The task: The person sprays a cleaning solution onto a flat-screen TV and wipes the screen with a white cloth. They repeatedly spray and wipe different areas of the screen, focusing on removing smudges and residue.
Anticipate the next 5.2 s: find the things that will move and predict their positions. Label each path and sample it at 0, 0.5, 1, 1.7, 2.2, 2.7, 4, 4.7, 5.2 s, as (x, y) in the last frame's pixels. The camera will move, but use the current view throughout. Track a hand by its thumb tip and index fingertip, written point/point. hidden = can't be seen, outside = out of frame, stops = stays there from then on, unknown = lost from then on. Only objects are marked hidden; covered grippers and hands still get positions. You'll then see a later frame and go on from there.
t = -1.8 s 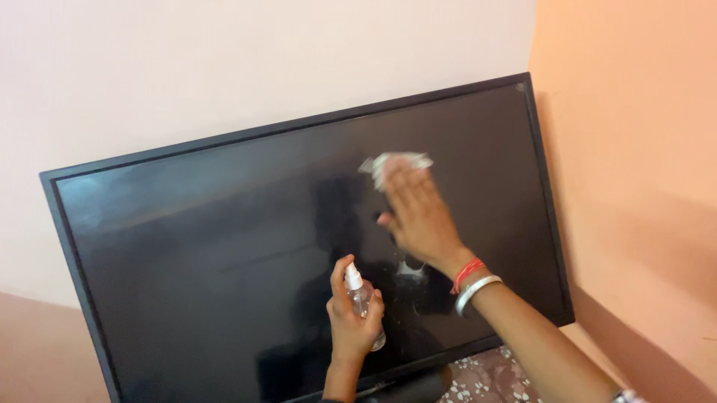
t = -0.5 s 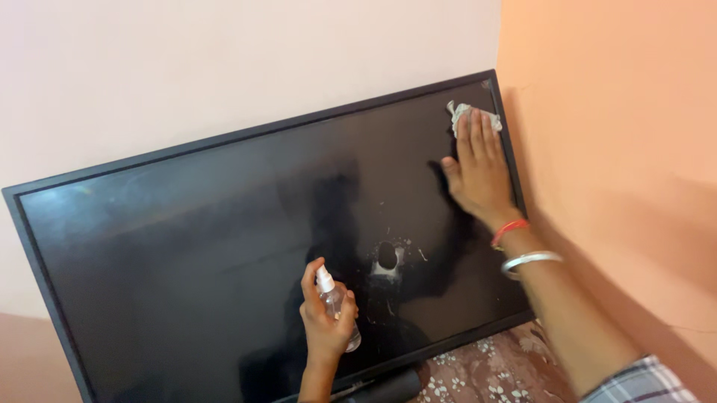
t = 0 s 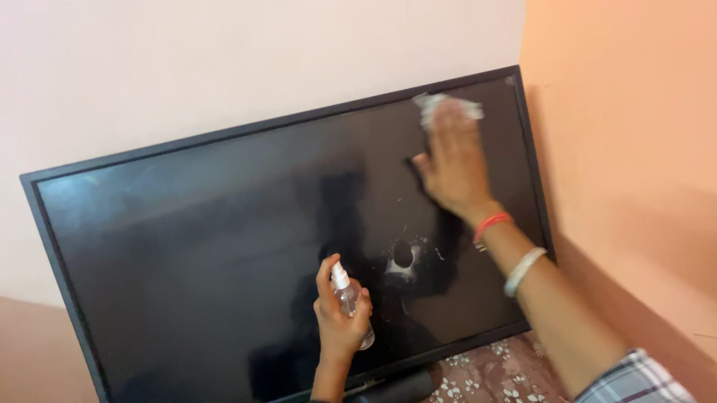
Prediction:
clear spray bottle with white nozzle: (352, 303) (351, 305) (354, 307) (343, 327) (338, 338) (333, 350) (347, 389) (359, 373) (363, 314)
small white cloth: (449, 110) (426, 110) (364, 120) (306, 152) (331, 233) (356, 290) (328, 277) (382, 199) (410, 226)
left hand: (362, 289)/(337, 256) (363, 291)/(336, 258) (366, 290)/(339, 257) (354, 308)/(321, 280) (349, 323)/(320, 291) (344, 334)/(314, 304) (357, 373)/(330, 345) (373, 355)/(343, 328) (376, 300)/(349, 269)
right hand: (414, 154)/(440, 107) (391, 152)/(416, 106) (338, 170)/(347, 119) (300, 206)/(292, 158) (333, 281)/(319, 238) (365, 339)/(342, 299) (341, 322)/(318, 287) (373, 242)/(368, 201) (402, 269)/(397, 227)

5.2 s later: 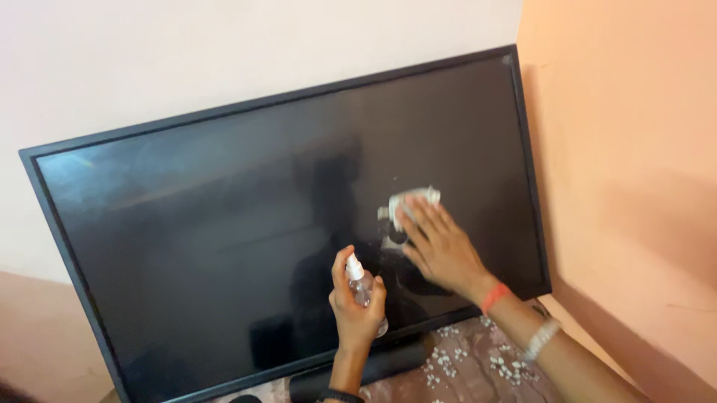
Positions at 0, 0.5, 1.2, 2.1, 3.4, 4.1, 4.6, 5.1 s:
clear spray bottle with white nozzle: (364, 292) (371, 276) (396, 276) (414, 277) stops
small white cloth: (412, 206) (426, 219) (451, 163) (503, 219) (502, 99) (515, 159) (531, 258) (513, 250)
left hand: (377, 278)/(351, 248) (384, 263)/(360, 231) (410, 263)/(390, 229) (427, 266)/(409, 231) stops
right hand: (403, 248)/(399, 207) (417, 258)/(412, 218) (436, 204)/(437, 162) (484, 254)/(488, 213) (476, 143)/(493, 98) (492, 200)/(505, 158) (515, 297)/(520, 257) (498, 292)/(501, 251)

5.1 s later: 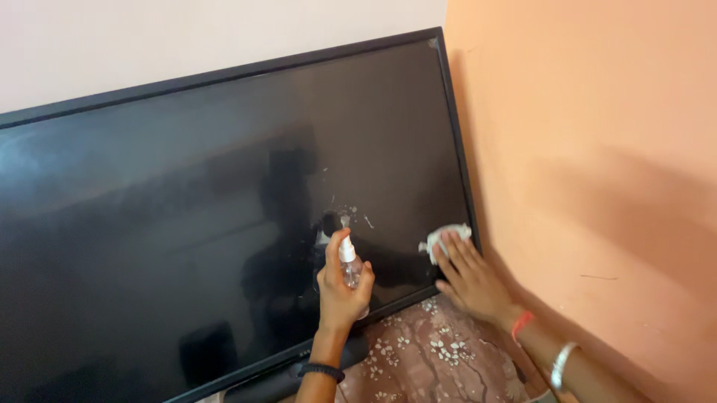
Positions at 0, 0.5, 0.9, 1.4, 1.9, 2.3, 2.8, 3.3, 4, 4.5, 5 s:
clear spray bottle with white nozzle: (353, 275) (343, 296) (322, 323) (312, 333) (297, 342) (289, 352) (284, 358) (283, 364) (282, 366) stops
small white cloth: (447, 241) (428, 194) (414, 213) (407, 251) (387, 282) (361, 228) (330, 175) (282, 166) (238, 163) (274, 176) (294, 201)
left hand: (366, 264)/(346, 231) (357, 285)/(338, 251) (335, 308)/(312, 275) (325, 317)/(301, 286) (310, 324)/(281, 292) (302, 332)/(272, 302) (296, 338)/(264, 311) (296, 344)/(264, 317) (294, 344)/(260, 319) (294, 346)/(260, 321) (292, 350)/(256, 326)
right hand: (434, 282)/(436, 242) (415, 240)/(417, 199) (405, 255)/(402, 216) (410, 290)/(397, 253) (393, 322)/(374, 286) (356, 273)/(347, 230) (323, 229)/(313, 188) (286, 213)/(269, 173) (246, 212)/(223, 175) (278, 226)/(263, 189) (299, 247)/(281, 207)

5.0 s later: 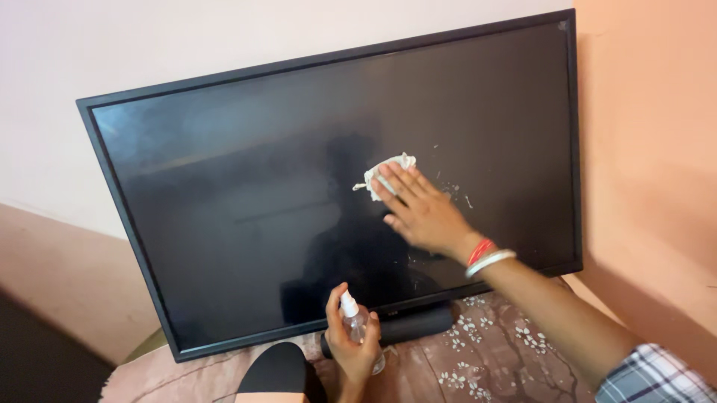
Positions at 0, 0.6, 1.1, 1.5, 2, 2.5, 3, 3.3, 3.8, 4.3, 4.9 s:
clear spray bottle with white nozzle: (360, 329) (356, 338) (361, 338) (375, 338) (378, 338) (384, 341) (395, 341) (398, 341) (395, 341) stops
small white cloth: (389, 176) (439, 271) (409, 282) (501, 253) (420, 270) (477, 254) (505, 259) (513, 250) (465, 251) (444, 225) (509, 155)
left hand: (372, 314)/(343, 286) (368, 323)/(339, 294) (374, 322)/(344, 295) (387, 323)/(360, 294) (389, 324)/(361, 295) (397, 327)/(369, 297) (409, 326)/(379, 294) (411, 327)/(383, 295) (408, 328)/(379, 297) stops
right hand: (387, 220)/(377, 180) (457, 306)/(432, 278) (429, 314)/(403, 288) (512, 291)/(491, 260) (437, 306)/(413, 278) (486, 295)/(468, 259) (514, 295)/(495, 261) (517, 291)/(501, 253) (480, 290)/(459, 257) (440, 272)/(433, 230) (474, 195)/(488, 157)

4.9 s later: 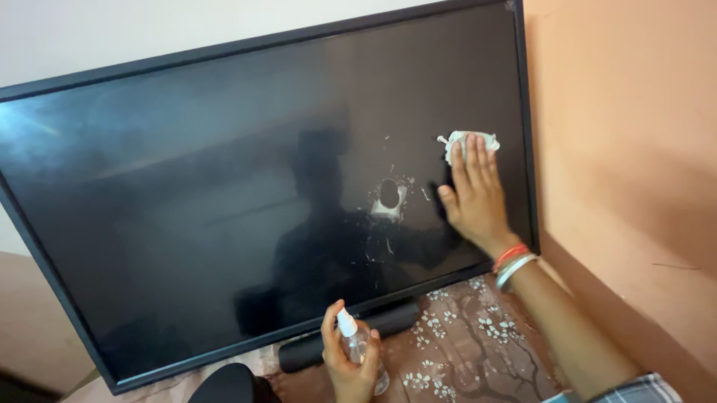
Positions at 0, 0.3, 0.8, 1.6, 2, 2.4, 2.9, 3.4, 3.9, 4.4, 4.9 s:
clear spray bottle with white nozzle: (360, 349) (356, 349) (360, 350) (360, 350) (358, 347) (351, 347) (281, 333) (124, 223) (94, 338) (202, 323) (188, 287)
small white cloth: (470, 146) (427, 203) (413, 218) (432, 177) (392, 240) (382, 246) (404, 228) (395, 236) (393, 236) (394, 238) (382, 240)
left hand: (372, 333)/(340, 302) (370, 334)/(335, 303) (373, 334)/(338, 303) (372, 333)/(341, 302) (371, 331)/(337, 301) (364, 330)/(327, 300) (300, 311)/(248, 273) (135, 204)/(73, 162) (111, 325)/(64, 294) (218, 316)/(214, 273) (207, 264)/(184, 241)
right hand: (437, 190)/(450, 148) (428, 242)/(421, 200) (413, 264)/(404, 221) (416, 221)/(416, 181) (395, 276)/(380, 244) (387, 278)/(370, 249) (410, 246)/(390, 230) (397, 259)/(380, 238) (394, 260)/(378, 237) (393, 261)/(379, 238) (389, 251)/(372, 233)

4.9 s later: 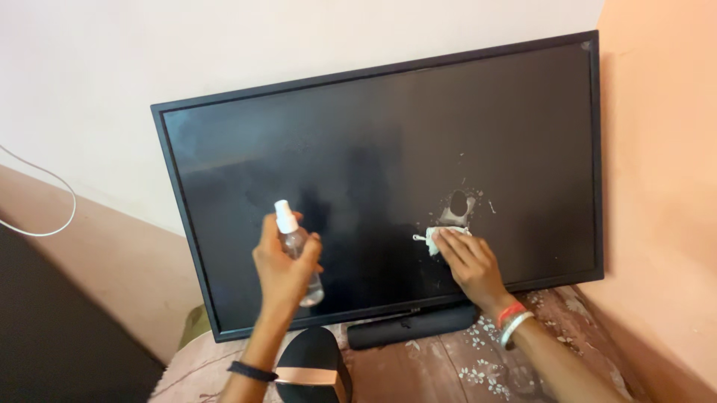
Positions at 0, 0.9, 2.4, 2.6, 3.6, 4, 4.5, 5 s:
clear spray bottle with white nozzle: (297, 252) (356, 302) (412, 270) (412, 271) (414, 277) (417, 278) (412, 289) (373, 332)
small white cloth: (445, 238) (359, 253) (305, 275) (299, 221) (286, 228) (337, 278) (342, 272) (327, 235)
left hand: (312, 236)/(297, 217) (365, 278)/(356, 259) (315, 306)/(314, 267) (321, 264)/(311, 228) (301, 264)/(296, 226) (339, 311)/(349, 275) (343, 303)/(349, 269) (341, 267)/(334, 232)
right hand: (451, 250)/(437, 231) (371, 321)/(371, 273) (400, 268)/(414, 227) (402, 270)/(415, 229) (403, 274)/(407, 230) (405, 273)/(412, 229) (393, 283)/(397, 246) outside/(342, 314)

